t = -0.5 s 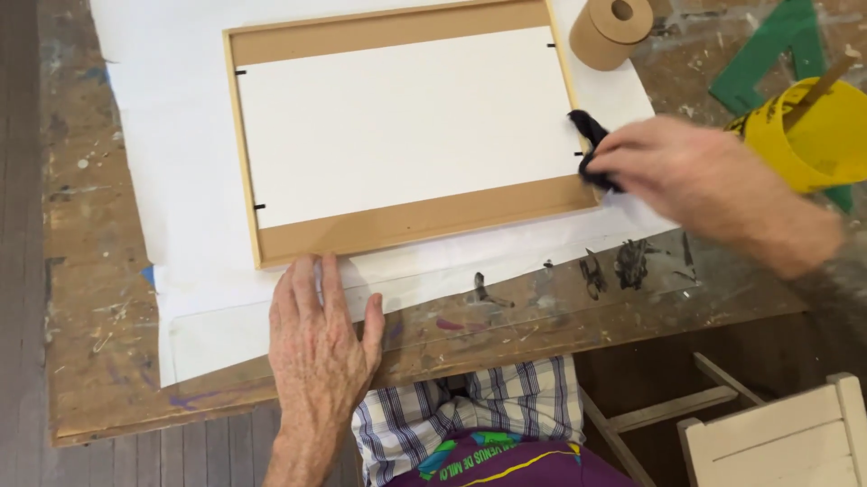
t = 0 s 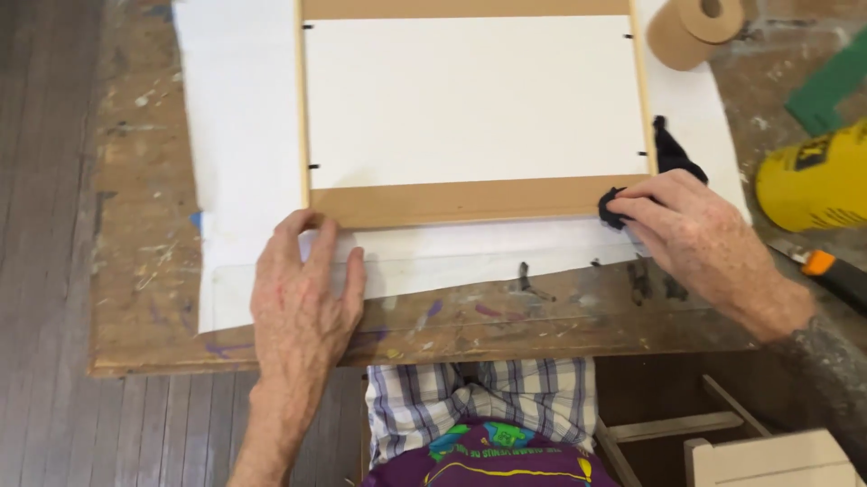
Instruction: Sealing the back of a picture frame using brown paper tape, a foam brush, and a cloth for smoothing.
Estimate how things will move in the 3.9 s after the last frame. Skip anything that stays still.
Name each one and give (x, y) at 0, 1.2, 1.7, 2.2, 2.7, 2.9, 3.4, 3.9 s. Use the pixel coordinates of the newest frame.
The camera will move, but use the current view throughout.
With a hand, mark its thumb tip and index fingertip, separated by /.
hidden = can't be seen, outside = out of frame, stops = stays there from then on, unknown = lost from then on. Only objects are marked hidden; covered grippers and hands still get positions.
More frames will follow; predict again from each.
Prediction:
black cloth: (650, 183) (394, 212) (352, 205) (328, 201) (383, 220) (398, 200) (454, 226) (656, 221)
left hand: (356, 250)/(333, 222) (319, 252)/(271, 204) (329, 248)/(311, 228) (342, 255)/(305, 229) (347, 265)/(310, 233) (365, 269)/(308, 233) (400, 262)/(354, 234) (443, 268)/(402, 223)
right hand: (628, 230)/(615, 202) (342, 185)/(335, 177) (336, 216)/(309, 204) (319, 215)/(303, 203) (329, 224)/(307, 208) (339, 190)/(315, 188) (436, 218)/(420, 220) (673, 212)/(641, 207)

